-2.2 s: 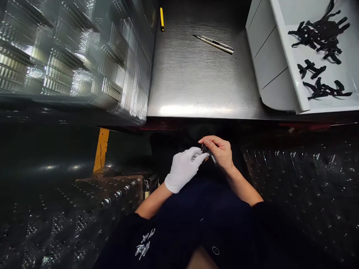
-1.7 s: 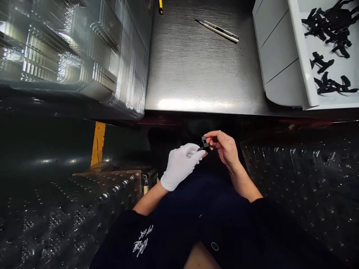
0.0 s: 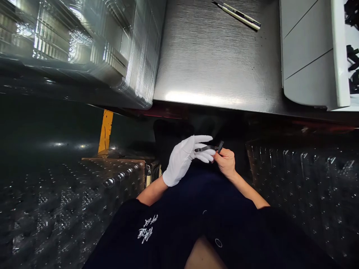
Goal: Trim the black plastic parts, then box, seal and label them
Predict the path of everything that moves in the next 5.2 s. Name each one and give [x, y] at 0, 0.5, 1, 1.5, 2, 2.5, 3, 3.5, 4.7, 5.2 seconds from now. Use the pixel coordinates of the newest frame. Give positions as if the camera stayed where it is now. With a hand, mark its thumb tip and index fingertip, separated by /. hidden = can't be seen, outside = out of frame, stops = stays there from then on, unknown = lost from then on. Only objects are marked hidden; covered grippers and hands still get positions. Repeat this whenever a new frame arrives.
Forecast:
black plastic clip part: [212, 148] [214, 150] [215, 152] [213, 143] [215, 149] [217, 145] [217, 148] [283, 174] [353, 170] hidden
left hand: [195, 136]/[210, 139] [199, 138]/[212, 143] [216, 151]/[213, 147] [206, 146]/[208, 144] [202, 149]/[206, 144] [218, 151]/[221, 155] [222, 157]/[225, 161] [270, 175]/[256, 184] [280, 164]/[266, 166] [247, 147]/[244, 154]
right hand: [207, 152]/[207, 159] [206, 152]/[206, 156] [207, 154]/[204, 155] [218, 151]/[216, 163] [231, 144]/[222, 139] [227, 142]/[217, 138] [227, 146]/[221, 146] [291, 180]/[280, 164] [353, 176]/[349, 161] [355, 181]/[352, 168]

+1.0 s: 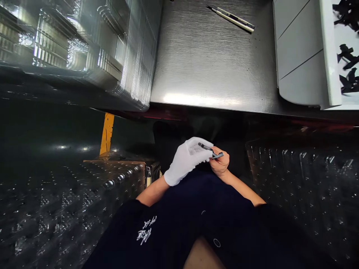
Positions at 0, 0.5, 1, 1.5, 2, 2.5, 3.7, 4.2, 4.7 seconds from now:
black plastic clip part: [212, 152] [210, 144] [211, 150] [213, 146] [214, 149] [279, 174] [353, 169] hidden hidden
left hand: [212, 151]/[209, 148] [203, 146]/[205, 145] [198, 150]/[203, 145] [214, 151]/[217, 156] [218, 157]/[222, 161] [266, 175]/[253, 184] [278, 164]/[264, 167] [245, 148]/[243, 154] [206, 142]/[206, 140]
right hand: [204, 154]/[202, 156] [214, 152]/[213, 164] [227, 144]/[219, 139] [224, 143]/[213, 139] [223, 146]/[218, 146] [286, 180]/[276, 164] [353, 176]/[348, 161] [355, 181]/[351, 167] [240, 154]/[240, 150]

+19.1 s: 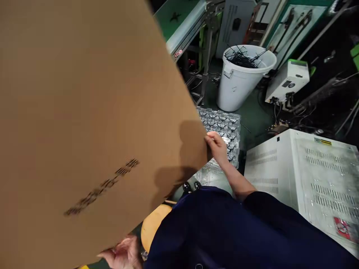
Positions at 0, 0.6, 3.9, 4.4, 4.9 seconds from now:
brown cardboard sheet with printed text: [95, 149] [211, 132] [193, 133] stops
large clear plastic bag: [210, 176] [210, 176] hidden hidden [164, 161]
left hand: [138, 237]/[116, 221] [168, 146]/[171, 147] unknown
right hand: [205, 136]/[203, 139] [254, 146]/[255, 152] [198, 148]/[191, 141] [196, 148]/[190, 140] [194, 147]/[189, 139]

